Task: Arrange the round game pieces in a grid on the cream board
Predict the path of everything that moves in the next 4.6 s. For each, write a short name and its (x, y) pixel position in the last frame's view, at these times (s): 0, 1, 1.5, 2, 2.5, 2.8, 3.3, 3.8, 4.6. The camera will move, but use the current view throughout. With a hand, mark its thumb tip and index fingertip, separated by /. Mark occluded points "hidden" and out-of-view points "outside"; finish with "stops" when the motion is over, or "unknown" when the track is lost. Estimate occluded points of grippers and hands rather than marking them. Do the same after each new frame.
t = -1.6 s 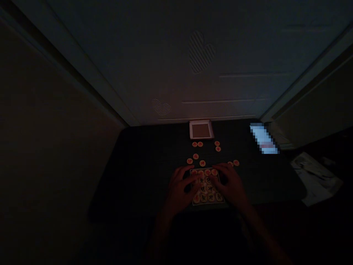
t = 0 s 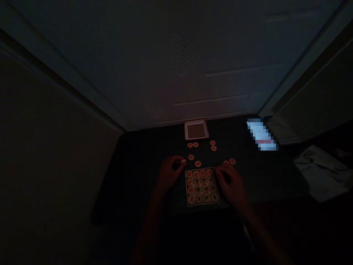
round wooden game piece: (213, 148) (213, 148) (213, 148) (214, 148) (215, 148) (220, 163) (223, 173) (224, 173) (207, 184)
right hand: (217, 172)/(214, 171) (220, 171)/(216, 171) (221, 170)/(219, 167) (213, 152)/(214, 149) (214, 150)/(214, 148) (218, 165)/(218, 159) (220, 174)/(220, 171) (223, 173)/(226, 170) (206, 186)/(209, 185)

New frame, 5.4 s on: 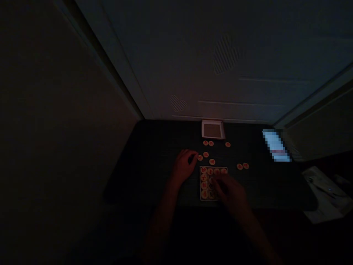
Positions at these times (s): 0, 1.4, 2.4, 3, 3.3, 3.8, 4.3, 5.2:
round wooden game piece: (246, 166) hidden hidden (253, 170) (251, 172) (233, 178) (233, 177) (234, 179)
right hand: (216, 182)/(211, 180) (240, 170)/(240, 162) (238, 173)/(235, 169) (254, 173)/(256, 167) (251, 176)/(249, 169) (236, 176)/(233, 173) (235, 176)/(234, 173) (235, 179)/(233, 175)

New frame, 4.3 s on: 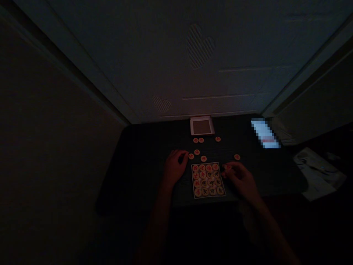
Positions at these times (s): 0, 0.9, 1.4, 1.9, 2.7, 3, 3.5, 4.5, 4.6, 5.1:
round wooden game piece: (225, 171) (227, 173) (220, 178) (215, 181) (213, 183) (206, 184) stops
round wooden game piece: (237, 157) (237, 157) (237, 157) (237, 157) (237, 157) (237, 157) (237, 157) (237, 157) (237, 158) (230, 162)
left hand: (187, 155)/(189, 155) (185, 153)/(187, 151) (211, 180)/(212, 173) (217, 184)/(218, 180) (192, 178)/(195, 175) (193, 181)/(196, 178) stops
right hand: (227, 170)/(226, 166) (227, 173)/(226, 169) (221, 181)/(220, 176) (221, 185)/(216, 181) (216, 185)/(213, 184) (207, 185)/(206, 186) (208, 186)/(205, 185) (234, 162)/(236, 157) (234, 161)/(235, 157) (230, 165)/(230, 161)

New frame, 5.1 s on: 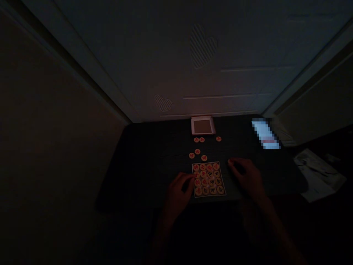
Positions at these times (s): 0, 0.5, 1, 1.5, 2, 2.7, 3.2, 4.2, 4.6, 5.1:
round wooden game piece: (231, 162) (222, 176) (218, 184) (210, 190) (210, 188) (219, 179) (219, 175) (224, 178) (223, 178) (219, 175)
left hand: (193, 180)/(196, 177) (191, 179)/(194, 177) (207, 184)/(209, 181) (211, 191)/(214, 191) (209, 191)/(215, 185) (191, 180)/(192, 179) (187, 177)/(188, 175) stops
right hand: (230, 165)/(231, 161) (221, 180)/(219, 172) (218, 189)/(216, 181) (212, 202)/(207, 194) (216, 199)/(209, 190) (221, 182)/(219, 179) (223, 176)/(220, 172) (223, 179)/(222, 177) (221, 178)/(220, 175) (224, 176)/(219, 172)

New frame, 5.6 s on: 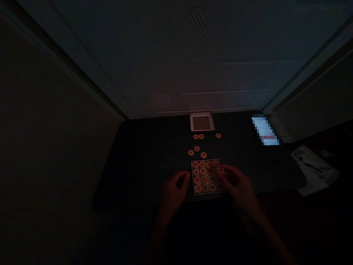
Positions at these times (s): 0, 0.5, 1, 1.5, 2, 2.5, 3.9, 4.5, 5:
round wooden game piece: (191, 152) (191, 152) (191, 152) (191, 152) (191, 152) (191, 152) (191, 152) (190, 152) (182, 156)
round wooden game piece: (220, 171) (215, 170) (211, 172) stops
left hand: (188, 176)/(189, 174) (188, 176)/(190, 174) (188, 176)/(190, 174) (188, 176)/(189, 174) (188, 176)/(189, 174) (188, 176)/(189, 174) (187, 174)/(187, 174) (190, 155)/(190, 151) (183, 159)/(183, 155)
right hand: (219, 176)/(218, 168) (221, 174)/(215, 171) (214, 175)/(212, 172) (216, 177)/(212, 174) (214, 178)/(210, 174) (214, 177)/(210, 172) (229, 169)/(226, 168) stops

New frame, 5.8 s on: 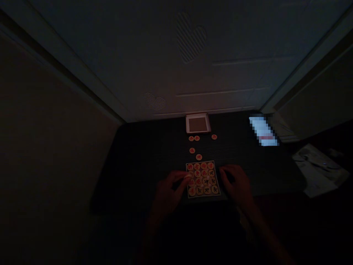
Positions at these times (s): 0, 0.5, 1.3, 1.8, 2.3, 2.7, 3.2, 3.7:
round wooden game piece: (188, 177) (188, 172) (200, 178) (210, 183) (210, 174) stops
left hand: (188, 178)/(188, 176) (188, 177)/(191, 171) (200, 181)/(200, 175) (207, 187)/(210, 183) (180, 174)/(182, 172) (181, 174)/(183, 172) stops
right hand: (223, 172)/(220, 170) (222, 172)/(220, 170) (224, 175)/(221, 172) (212, 188)/(209, 183) (213, 174)/(213, 173) (214, 173)/(214, 171) (215, 173)/(214, 168) (218, 160)/(216, 154)

